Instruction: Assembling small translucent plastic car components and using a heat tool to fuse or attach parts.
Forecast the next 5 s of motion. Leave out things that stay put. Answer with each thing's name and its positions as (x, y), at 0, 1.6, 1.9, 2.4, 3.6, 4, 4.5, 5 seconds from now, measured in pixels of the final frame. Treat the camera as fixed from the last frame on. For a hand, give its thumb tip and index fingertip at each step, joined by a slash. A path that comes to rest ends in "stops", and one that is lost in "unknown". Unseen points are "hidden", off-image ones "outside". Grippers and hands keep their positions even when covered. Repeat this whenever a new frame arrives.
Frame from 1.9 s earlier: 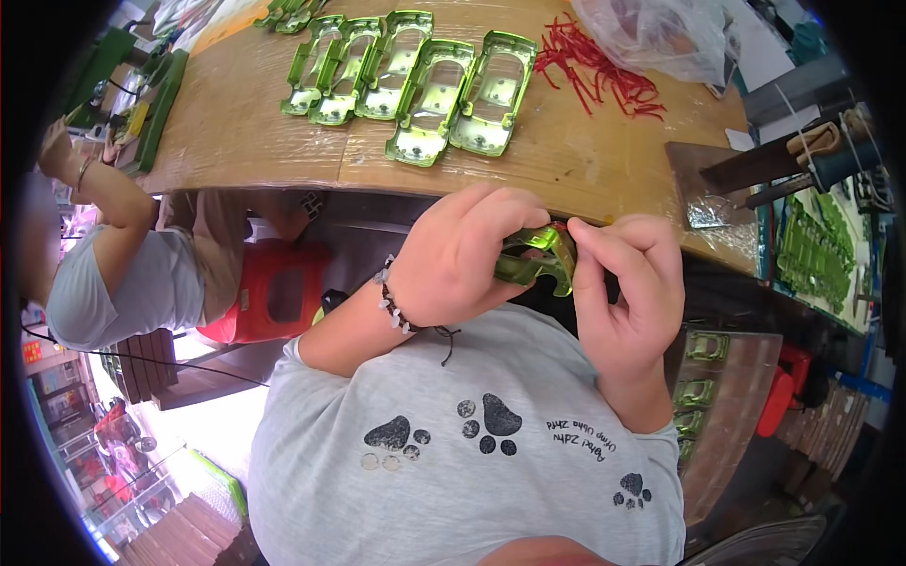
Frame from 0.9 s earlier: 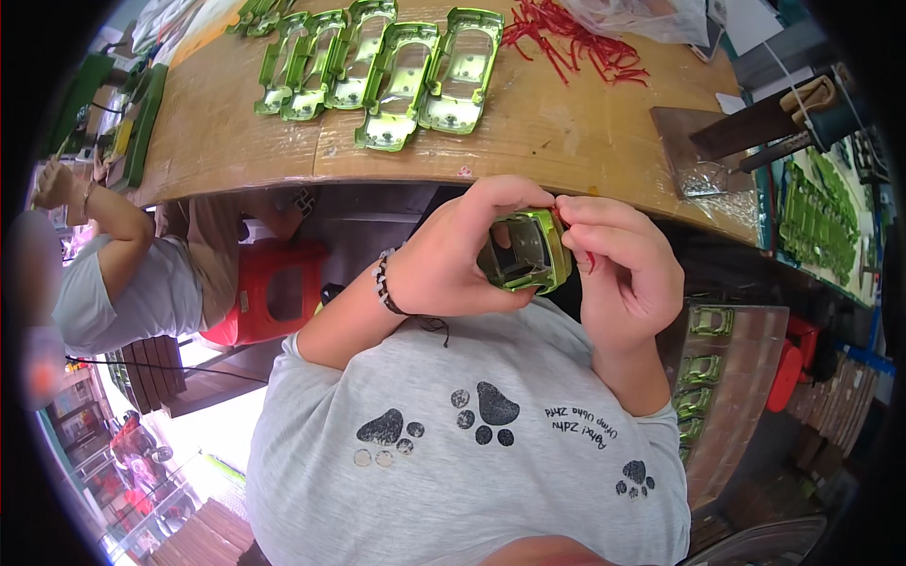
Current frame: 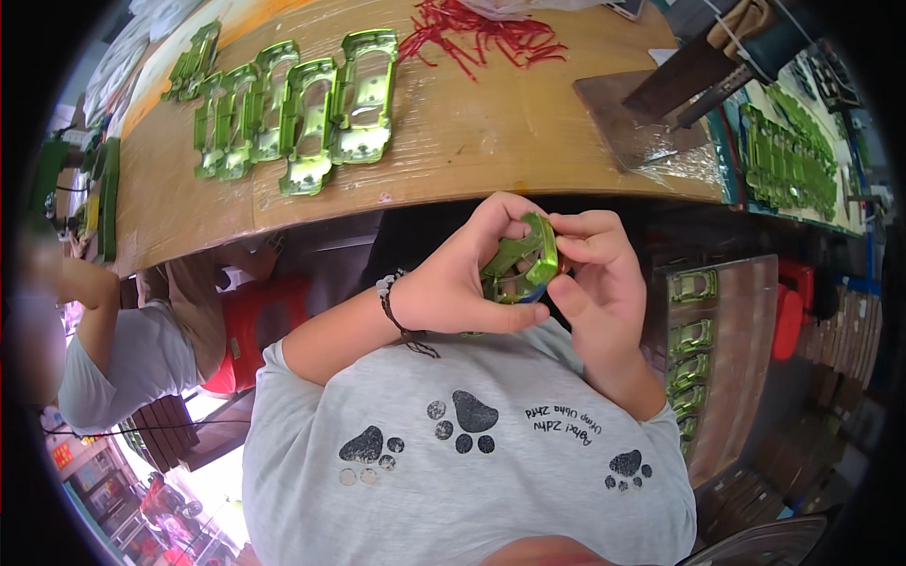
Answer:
green toy car shell: (521, 260) (654, 202) (638, 185) (651, 201) (731, 292) (736, 276) stops
green toy car shell: (365, 96) (365, 96) (365, 96) (365, 96) (365, 96) (363, 89) (268, 100) (432, 217)
left hand: (543, 317)/(546, 226) (663, 114)/(667, 134) (641, 116)/(645, 130) (649, 135)/(629, 123) (539, 292)/(584, 242) (391, 126)/(376, 94) (310, 167)/(293, 126) (447, 290)/(426, 169)
right hand: (545, 283)/(559, 250) (722, 199)/(671, 149) (707, 187)/(659, 140) (712, 194)/(653, 130) (736, 296)/(737, 289) (716, 272)/(730, 260) (473, 85)/(482, 81) (540, 149)/(547, 143)

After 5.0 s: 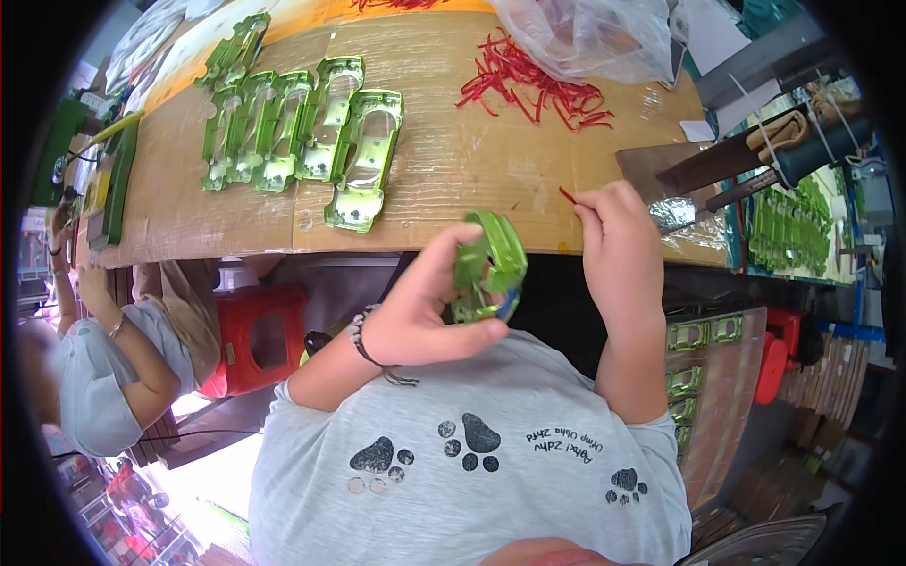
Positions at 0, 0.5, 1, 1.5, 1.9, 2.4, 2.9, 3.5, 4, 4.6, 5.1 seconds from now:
green toy car shell: (488, 269) (536, 305) (549, 310) (559, 307) (566, 334) (568, 317) (589, 331) (602, 336) (604, 322) (697, 309) (736, 284)
small red plastic strip: (568, 195) (579, 242) (567, 289) (577, 286) (605, 291) (599, 285) hidden hidden hidden hidden hidden
left hand: (498, 338)/(484, 220) (517, 338)/(547, 254) (506, 337)/(532, 284) (517, 328)/(538, 281) (542, 361)/(564, 290) (551, 358)/(580, 276) (560, 373)/(599, 299) (571, 375)/(608, 317) (602, 352)/(611, 292) (643, 319)/(671, 262) (680, 275)/(672, 221)
right hand: (581, 212)/(587, 206) (573, 257)/(583, 238) (588, 306)/(589, 286) (593, 311)/(595, 286) (611, 300)/(637, 292) (607, 309)/(619, 303) (604, 337)/(614, 328) (621, 353)/(629, 337) (563, 370)/(636, 306) (686, 336)/(674, 258) (732, 296)/(686, 227)

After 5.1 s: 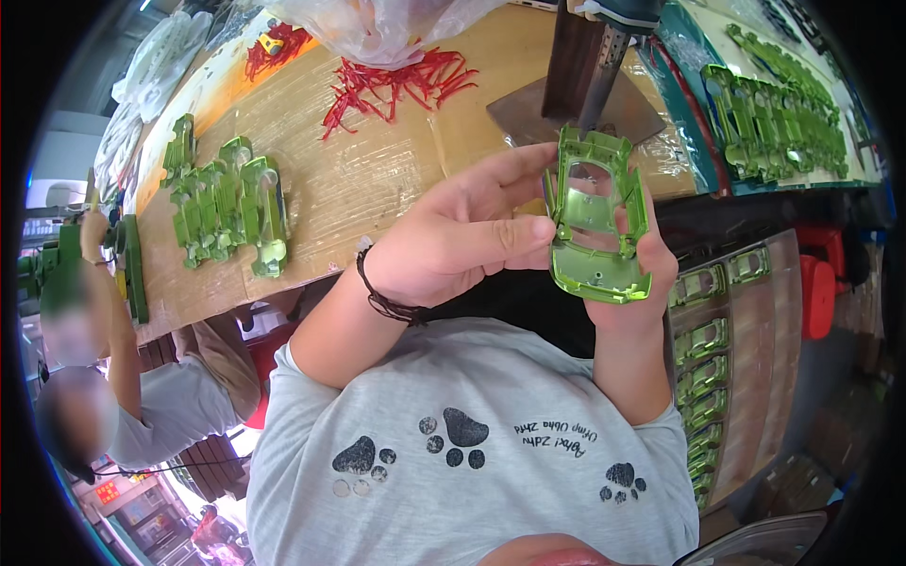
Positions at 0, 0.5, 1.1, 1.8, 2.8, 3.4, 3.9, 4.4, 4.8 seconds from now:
green toy car shell: (597, 216) (613, 207) (590, 179) (587, 191) (746, 329) stops
green toy car shell: (263, 215) (263, 215) (263, 215) (263, 215) (263, 215) (263, 215) (260, 194) (309, 234) (389, 296)
small red plastic strip: hidden hidden hidden hidden hidden hidden hidden (418, 171) (412, 215)
left hand: (547, 227)/(566, 157) (553, 205)/(574, 144) (539, 181)/(545, 144) (527, 198)/(527, 139) outside (336, 223)/(314, 178) (299, 222)/(280, 181) (341, 257)/(312, 213) (414, 325)/(388, 228)
right hand: (655, 232)/(606, 156) (679, 210)/(607, 147) (646, 171)/(577, 138) (665, 189)/(568, 131) (760, 332)/(751, 306) (562, 267)/(559, 243) (383, 154)/(396, 110) (438, 185)/(428, 166) (433, 222)/(409, 207)

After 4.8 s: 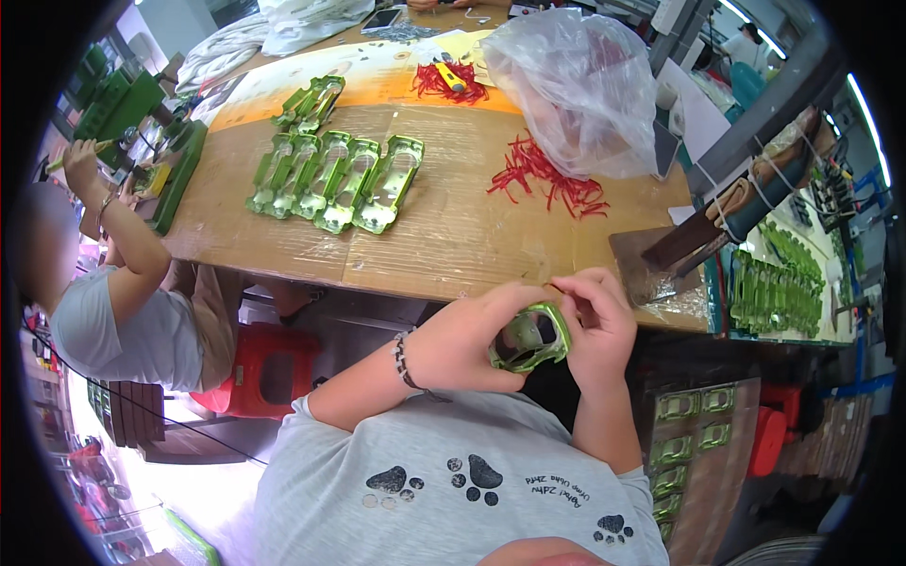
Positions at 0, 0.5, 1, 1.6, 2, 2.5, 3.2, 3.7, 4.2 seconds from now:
green toy car shell: (531, 337) (560, 329) (570, 326) (577, 363) (578, 364) (578, 361) (582, 339) (590, 358) (654, 322)
small red plastic strip: (555, 287) (582, 302) (594, 308) (613, 336) (615, 333) (616, 330) hidden hidden hidden
left hand: (519, 367)/(543, 289) (533, 353)/(566, 289) (534, 344)/(573, 294) (542, 384)/(587, 335) (551, 392)/(584, 325) (551, 390)/(589, 316) (559, 390)/(597, 306) (599, 387)/(607, 329) (644, 302)/(647, 293)
right hand: (564, 298)/(561, 281) (600, 328)/(602, 299) (608, 338)/(613, 308) (619, 350)/(644, 348) (622, 353)/(642, 356) (622, 353)/(636, 358) (607, 358)/(613, 347) (557, 396)/(625, 333) (671, 342)/(662, 297)

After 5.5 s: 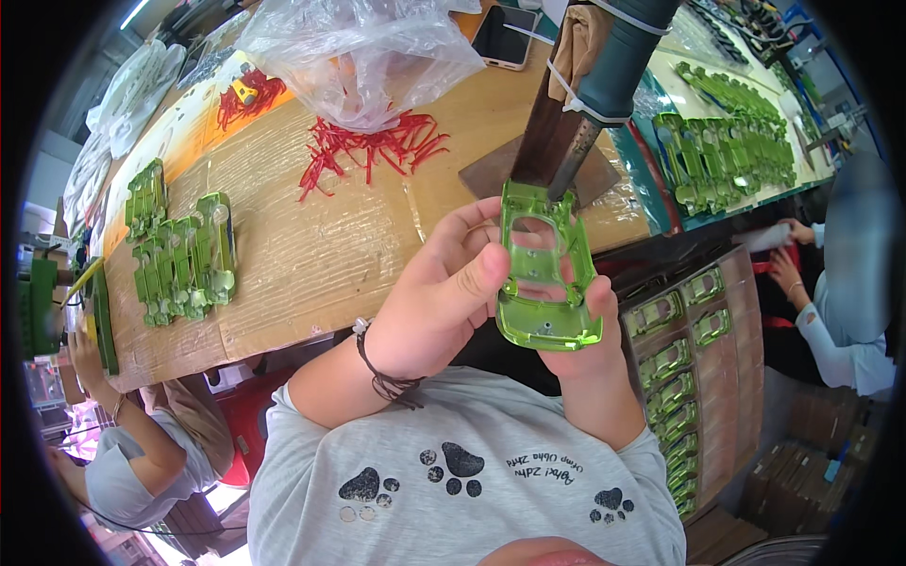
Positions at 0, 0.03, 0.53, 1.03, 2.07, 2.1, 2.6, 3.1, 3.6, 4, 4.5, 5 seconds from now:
green toy car shell: (545, 267) (544, 265) (546, 262) (543, 274) (724, 376) (726, 376) (718, 358) (716, 361) stops
green toy car shell: (217, 248) (217, 248) (217, 248) (217, 248) (217, 248) (217, 248) (220, 237) (235, 228) (254, 231) (182, 312) (288, 314) (350, 339)
small red plastic strip: hidden hidden hidden hidden hidden hidden hidden hidden hidden hidden (355, 209) (366, 228)
left hand: (494, 241)/(510, 203) (492, 240)/(509, 203) (492, 244)/(504, 203) (499, 249)/(512, 218) (386, 311)/(400, 288) (352, 297)/(361, 276) (249, 256)/(211, 229) (246, 261)/(208, 228) (261, 267)/(223, 226) (224, 314)/(168, 273) (303, 354)/(281, 231) (386, 388)/(357, 280)
right hand: (609, 279)/(536, 208) (609, 278)/(535, 207) (609, 279)/(529, 211) (600, 293)/(530, 221) (737, 380)/(728, 366) (736, 379)/(728, 366) (734, 363)/(729, 359) (702, 350)/(733, 345) (340, 279)/(337, 209) (331, 267)/(339, 193) (372, 233)/(374, 229) (385, 246)/(373, 230)

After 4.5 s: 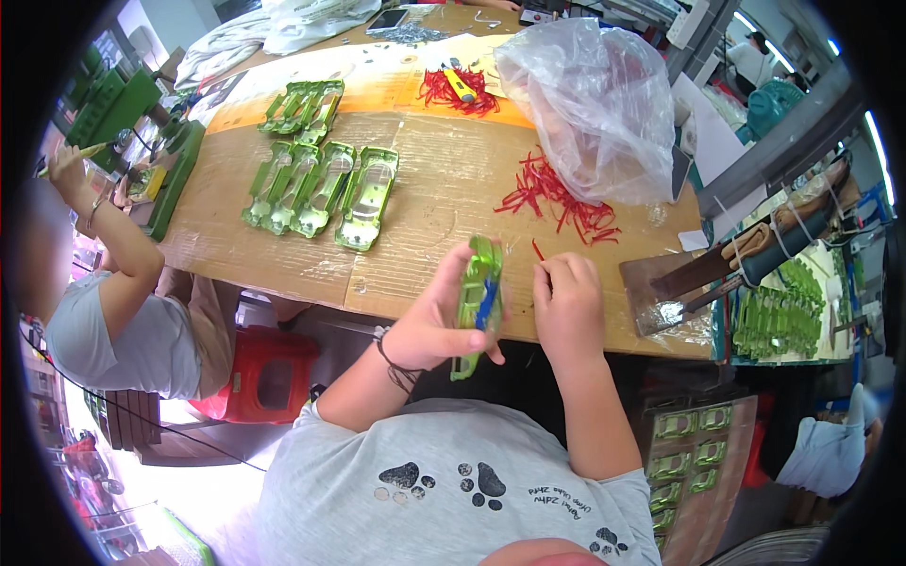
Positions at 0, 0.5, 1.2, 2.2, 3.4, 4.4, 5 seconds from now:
green toy car shell: (477, 306) (516, 350) (572, 364) (614, 357) (614, 403) (647, 391) (683, 367)
small red plastic strip: (538, 250) (551, 271) (605, 344) (645, 342) (634, 386) hidden hidden
left hand: (489, 345)/(487, 234) (519, 401)/(545, 308) (553, 390)/(595, 325) (579, 365)/(621, 325) (588, 421)/(638, 375) (644, 375)/(652, 359) (667, 347)/(666, 318)
right hand: (540, 276)/(546, 274) (557, 292)/(557, 276) (618, 359)/(622, 338) (649, 369)/(665, 344) (627, 435)/(637, 392) (658, 418)/(666, 355) (718, 386)/(686, 328)

